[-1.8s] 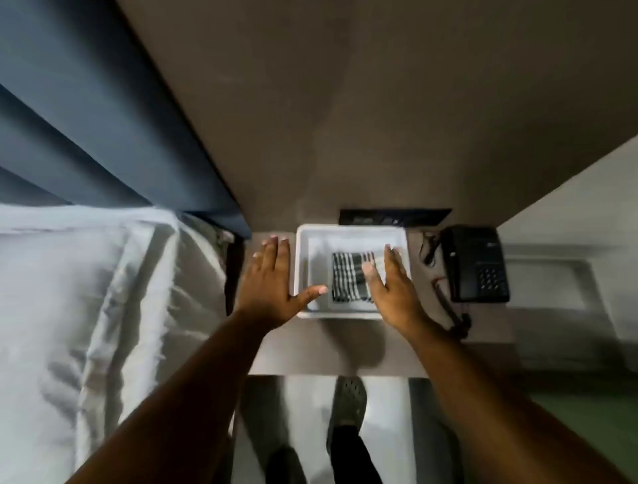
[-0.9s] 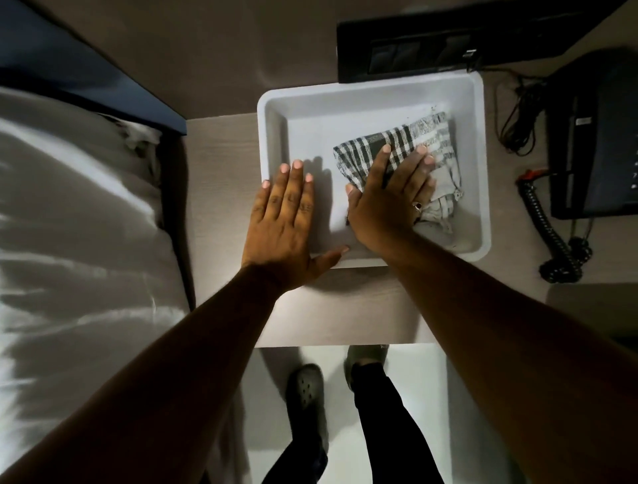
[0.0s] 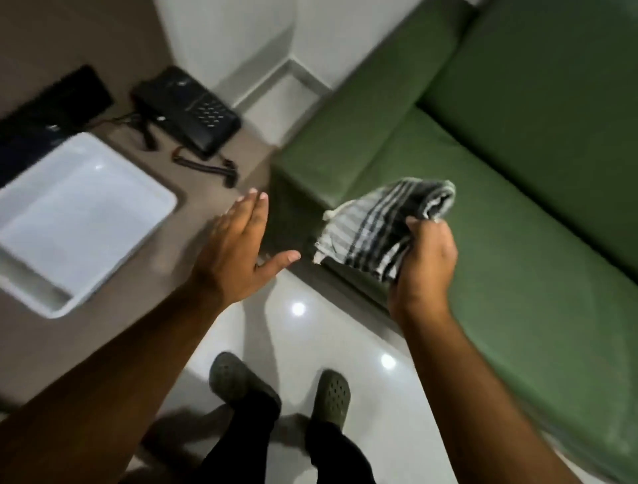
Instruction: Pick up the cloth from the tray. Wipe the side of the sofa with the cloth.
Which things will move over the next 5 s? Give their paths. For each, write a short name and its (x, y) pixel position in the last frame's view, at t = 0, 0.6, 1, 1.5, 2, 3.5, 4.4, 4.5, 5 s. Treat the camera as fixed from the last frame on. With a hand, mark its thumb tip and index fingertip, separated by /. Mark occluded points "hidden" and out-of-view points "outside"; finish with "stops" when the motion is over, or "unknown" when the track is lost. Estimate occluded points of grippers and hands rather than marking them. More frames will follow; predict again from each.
black and white checked cloth: (381, 227) outside outside (557, 483) (553, 462) (579, 465) (590, 471) (569, 457) (567, 455)
left hand: (296, 249)/(262, 199) (566, 419)/(548, 354) outside/(637, 447) (602, 468)/outside outside (626, 483)/outside (620, 479)/outside (620, 481)/outside outside
right hand: (407, 223)/(408, 230) outside outside outside (567, 469)/(557, 455) (583, 458)/(584, 467) (604, 479)/(595, 475) (576, 464)/(569, 463) (575, 458)/(570, 459)

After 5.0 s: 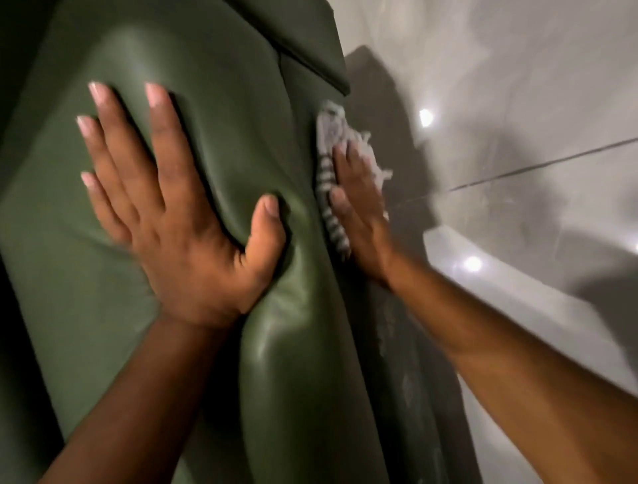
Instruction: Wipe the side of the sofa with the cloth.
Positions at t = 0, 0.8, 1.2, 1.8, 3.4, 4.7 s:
black and white checked cloth: (344, 172) (380, 315) (412, 349) (330, 148) outside (426, 413)
left hand: (268, 180)/(148, 102) (311, 466)/(230, 387) (314, 452)/(233, 382) (311, 447)/(232, 375) outside outside
right hand: (337, 186)/(344, 148) (362, 336)/(372, 282) (399, 338)/(410, 304) (312, 168)/(315, 129) outside (426, 434)/(424, 381)

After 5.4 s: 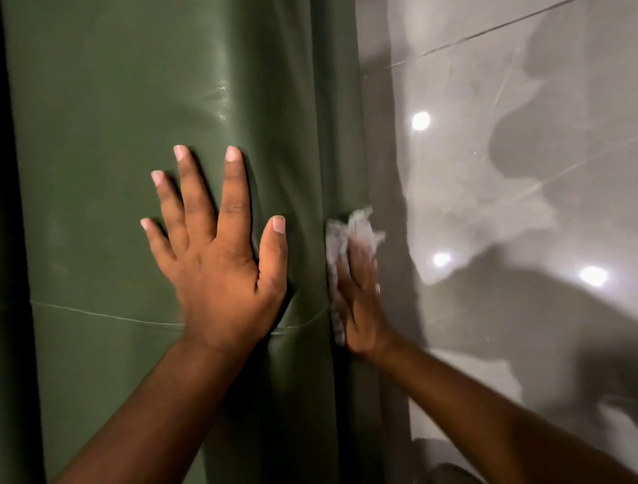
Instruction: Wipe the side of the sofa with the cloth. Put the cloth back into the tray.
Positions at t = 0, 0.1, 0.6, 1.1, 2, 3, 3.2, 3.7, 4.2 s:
black and white checked cloth: (348, 264) (345, 196) (345, 214) (341, 148) (336, 16) outside outside hidden hidden
left hand: (273, 215)/(224, 151) (272, 213)/(221, 150) (292, 179)/(239, 82) outside (293, 18)/outside outside outside unknown
right hand: (339, 287)/(342, 244) (329, 213)/(332, 176) (331, 233)/(337, 192) (328, 176)/(330, 137) (314, 41)/(316, 22) outside unknown

